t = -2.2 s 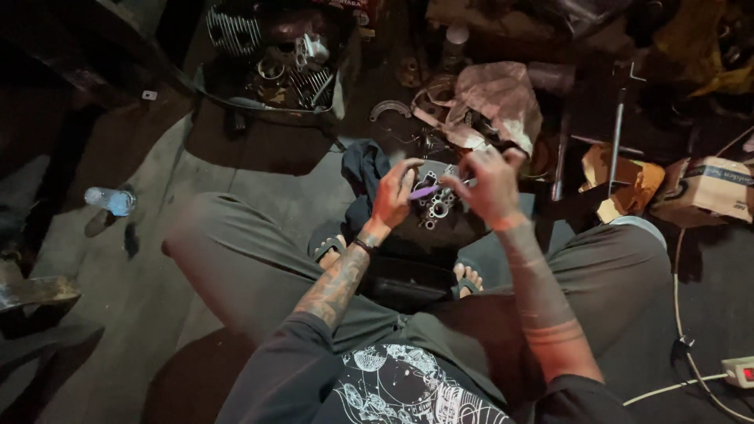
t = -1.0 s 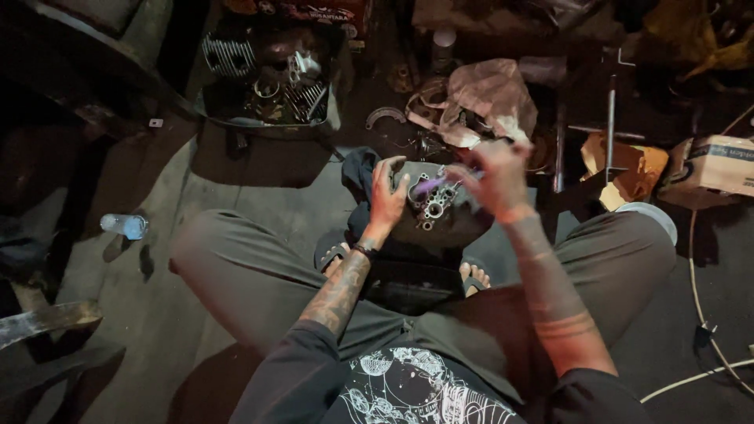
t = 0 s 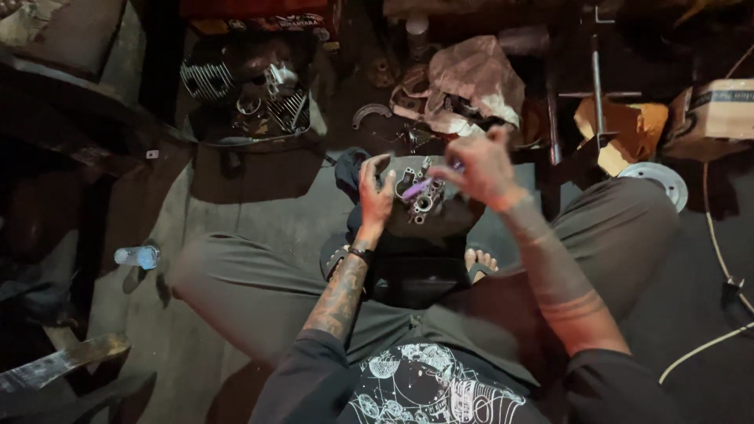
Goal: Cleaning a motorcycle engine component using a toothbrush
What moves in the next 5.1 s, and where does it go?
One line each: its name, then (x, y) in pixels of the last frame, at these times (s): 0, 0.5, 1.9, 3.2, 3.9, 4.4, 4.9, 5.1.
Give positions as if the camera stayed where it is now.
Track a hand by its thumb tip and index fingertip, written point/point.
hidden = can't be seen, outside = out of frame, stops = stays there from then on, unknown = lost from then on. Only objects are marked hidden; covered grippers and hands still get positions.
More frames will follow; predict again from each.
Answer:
purple toothbrush: (430, 183) (441, 165) (439, 169) (467, 145) (463, 154) (460, 154) (467, 149) (461, 153)
right hand: (427, 173)/(453, 162) (439, 159)/(463, 152) (436, 161)/(456, 154) (464, 139)/(487, 136) (463, 148)/(480, 145) (457, 148)/(476, 143) (466, 142)/(485, 137) (455, 149)/(475, 141)

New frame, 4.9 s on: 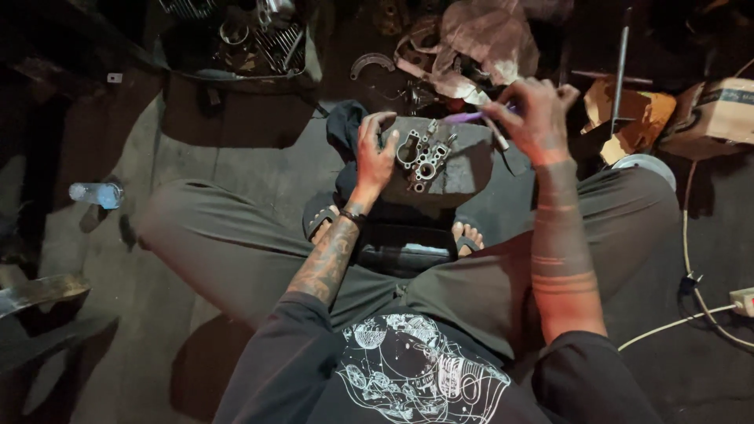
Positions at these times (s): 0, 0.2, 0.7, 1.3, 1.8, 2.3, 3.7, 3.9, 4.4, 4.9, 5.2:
right hand: (481, 107)/(502, 104) (469, 114)/(490, 107) (469, 113)/(493, 107) (474, 113)/(491, 104) (483, 105)/(512, 98) (469, 117)/(482, 80) (465, 99)/(489, 100) (473, 105)/(486, 87) (468, 106)/(490, 103) stops

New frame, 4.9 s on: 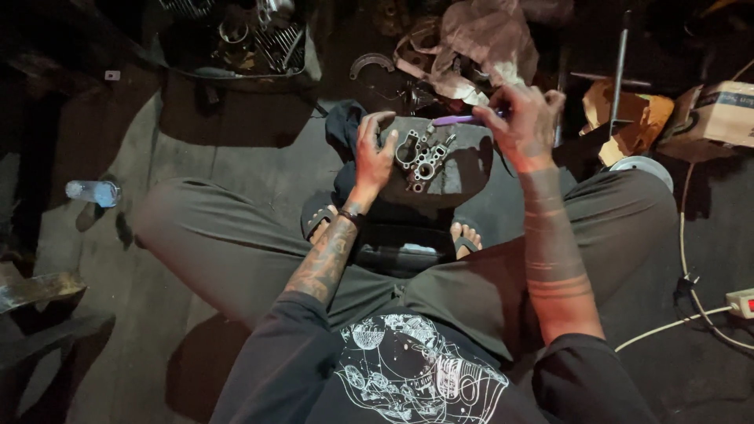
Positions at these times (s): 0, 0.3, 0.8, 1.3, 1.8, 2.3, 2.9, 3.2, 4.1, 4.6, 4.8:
purple toothbrush: (471, 118) (469, 116) (473, 114) (474, 110) (469, 113) (461, 118) (464, 131) (471, 131) (475, 142) (483, 128) (480, 129)
right hand: (466, 108)/(489, 98) (469, 106)/(492, 103) (467, 101)/(491, 97) (463, 100)/(494, 98) (468, 105)/(487, 103) (457, 107)/(479, 107) (464, 124)/(474, 123) (476, 127)/(485, 130) (475, 137)/(490, 135) (481, 121)/(499, 120) (479, 122)/(495, 120)

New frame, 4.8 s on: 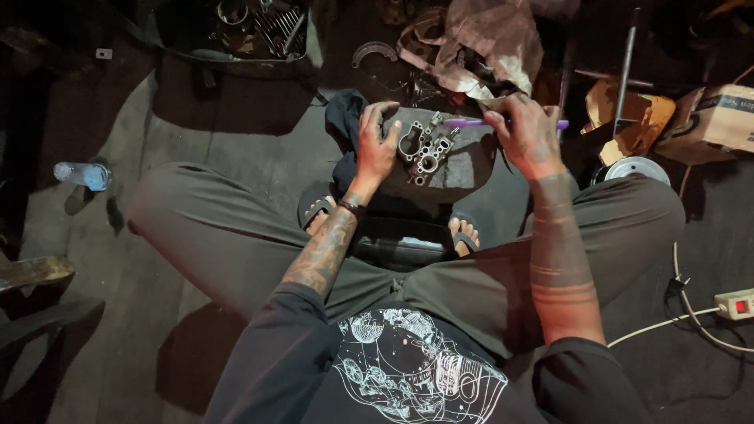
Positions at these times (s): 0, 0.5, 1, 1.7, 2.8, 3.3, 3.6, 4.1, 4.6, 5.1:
purple toothbrush: (484, 122) (484, 121) (483, 125) (486, 127) (480, 128) (481, 125) (487, 121) (482, 149) stops
right hand: (484, 115)/(500, 114) (484, 114)/(501, 109) (482, 119)/(495, 112) (486, 120)/(497, 115) (478, 122)/(491, 115) (480, 117)/(494, 112) (485, 113)/(500, 109) (473, 133)/(490, 131) (472, 122)/(489, 117) (477, 118)/(491, 114)

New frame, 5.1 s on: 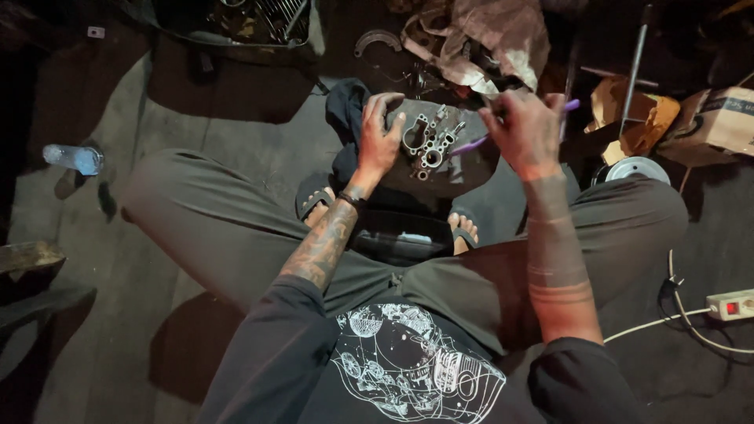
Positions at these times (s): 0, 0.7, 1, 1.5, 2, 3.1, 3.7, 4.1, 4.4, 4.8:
purple toothbrush: (489, 138) (513, 119) (502, 130) (487, 141) (490, 141) (501, 143) (465, 164) (501, 195) (510, 192) (519, 173)
left hand: (404, 117)/(404, 97) (403, 117)/(403, 97) (401, 118)/(401, 96) (399, 116)/(399, 97) (401, 115)/(401, 95) (426, 176)/(424, 98) (424, 174)/(438, 98) (441, 174)/(442, 100) (441, 162)/(444, 111) (445, 148)/(442, 136)
right hand: (483, 111)/(497, 108) (513, 94)/(531, 93) (505, 107)/(514, 121) (489, 137)/(501, 143) (494, 137)/(500, 138) (508, 157)/(509, 149) (463, 173)/(470, 167) (501, 198)/(499, 197) (509, 191)/(507, 189) (513, 174)/(514, 176)

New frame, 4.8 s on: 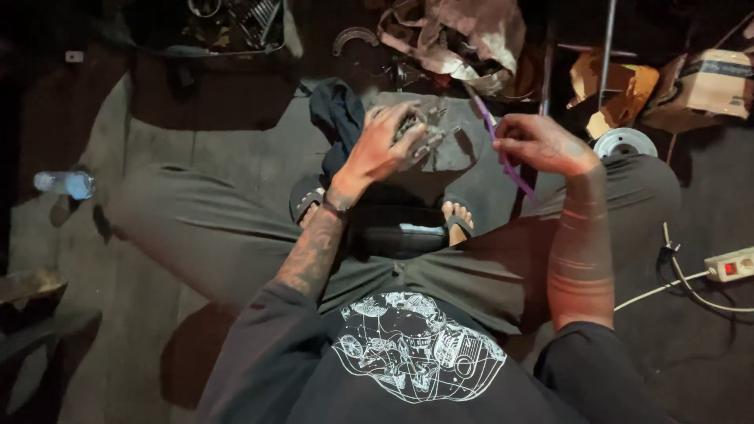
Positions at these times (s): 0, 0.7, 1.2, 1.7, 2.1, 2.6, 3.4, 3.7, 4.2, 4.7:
purple toothbrush: (501, 147) (501, 138) (502, 137) (497, 136) (499, 133) (496, 114) (487, 108) (462, 124) (465, 114) (475, 108)
left hand: (424, 129)/(420, 117) (432, 148)/(425, 89) (419, 140)/(421, 100) (398, 113)/(401, 76) (399, 128)/(411, 112) (430, 179)/(414, 94) (428, 172)/(411, 113) (428, 173)/(412, 117) (430, 176)/(412, 107) (431, 168)/(412, 109)
right hand: (495, 149)/(497, 151) (497, 136)/(499, 135) (497, 138)/(498, 134) (493, 136)/(494, 133) (497, 132)/(498, 129) (490, 118)/(492, 107) (470, 118)/(478, 111) (448, 132)/(458, 124) (449, 122)/(462, 115) (454, 116)/(471, 109)

